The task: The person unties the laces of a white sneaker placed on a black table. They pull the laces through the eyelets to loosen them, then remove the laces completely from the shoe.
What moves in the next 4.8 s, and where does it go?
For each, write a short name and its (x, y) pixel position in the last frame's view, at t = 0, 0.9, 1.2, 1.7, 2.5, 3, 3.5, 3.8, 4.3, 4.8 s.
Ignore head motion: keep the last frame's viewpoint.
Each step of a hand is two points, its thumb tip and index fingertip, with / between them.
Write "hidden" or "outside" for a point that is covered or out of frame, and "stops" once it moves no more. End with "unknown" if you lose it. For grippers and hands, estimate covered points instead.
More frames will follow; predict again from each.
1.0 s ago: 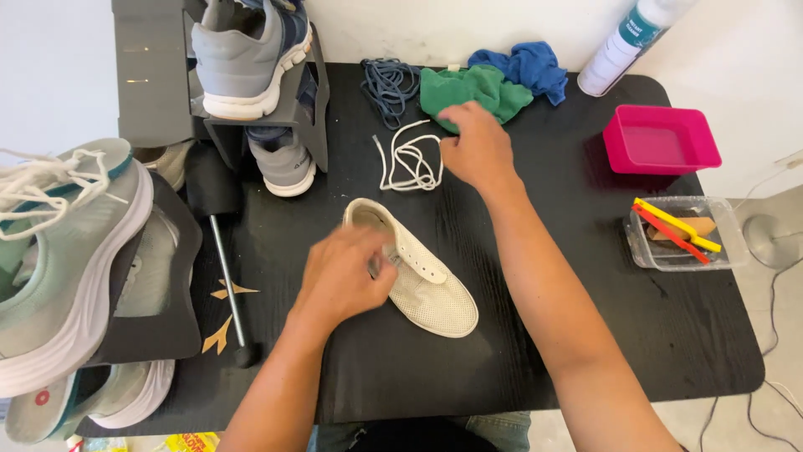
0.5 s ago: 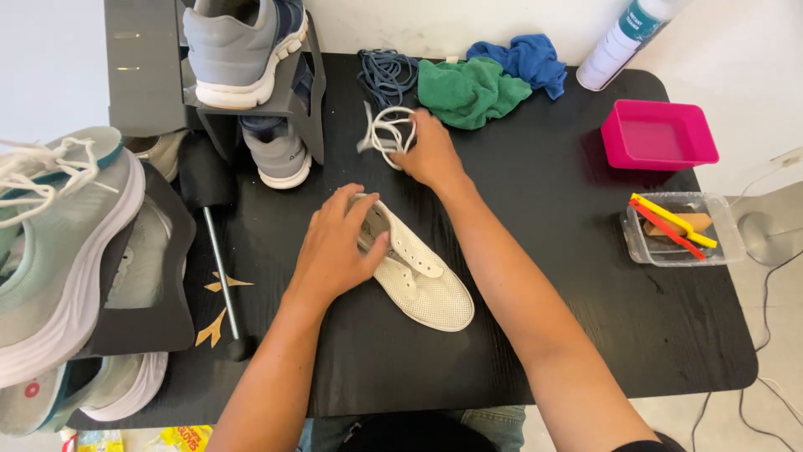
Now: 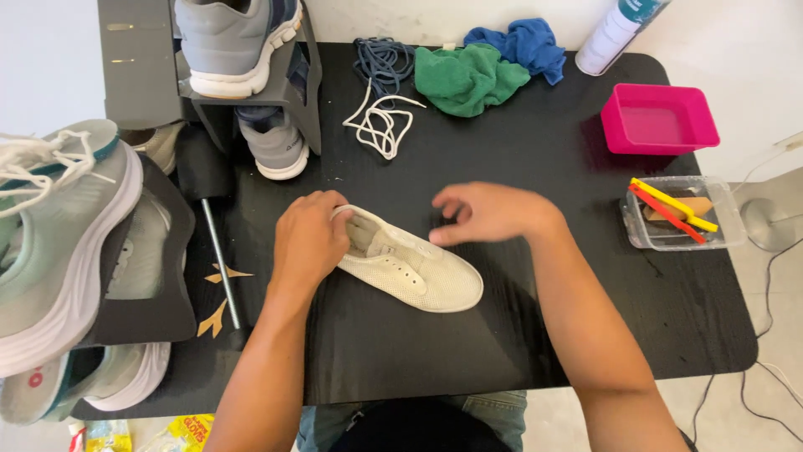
white sneaker: (401, 261) (435, 272) (435, 265) (435, 264) stops
left hand: (349, 213)/(345, 216) (401, 269)/(399, 245) (392, 256)/(385, 245) (412, 281)/(429, 252) (409, 273)/(428, 231) (420, 253)/(429, 215) (407, 246)/(412, 211) (402, 246)/(411, 210) stops
right hand: (431, 241)/(440, 207) (414, 309)/(466, 250) (472, 276)/(486, 281) (447, 291)/(449, 272) (466, 234)/(471, 241) (460, 238)/(470, 242) (424, 285)/(416, 282) (423, 283)/(415, 282) (427, 284)/(419, 279) (430, 277)/(430, 283)

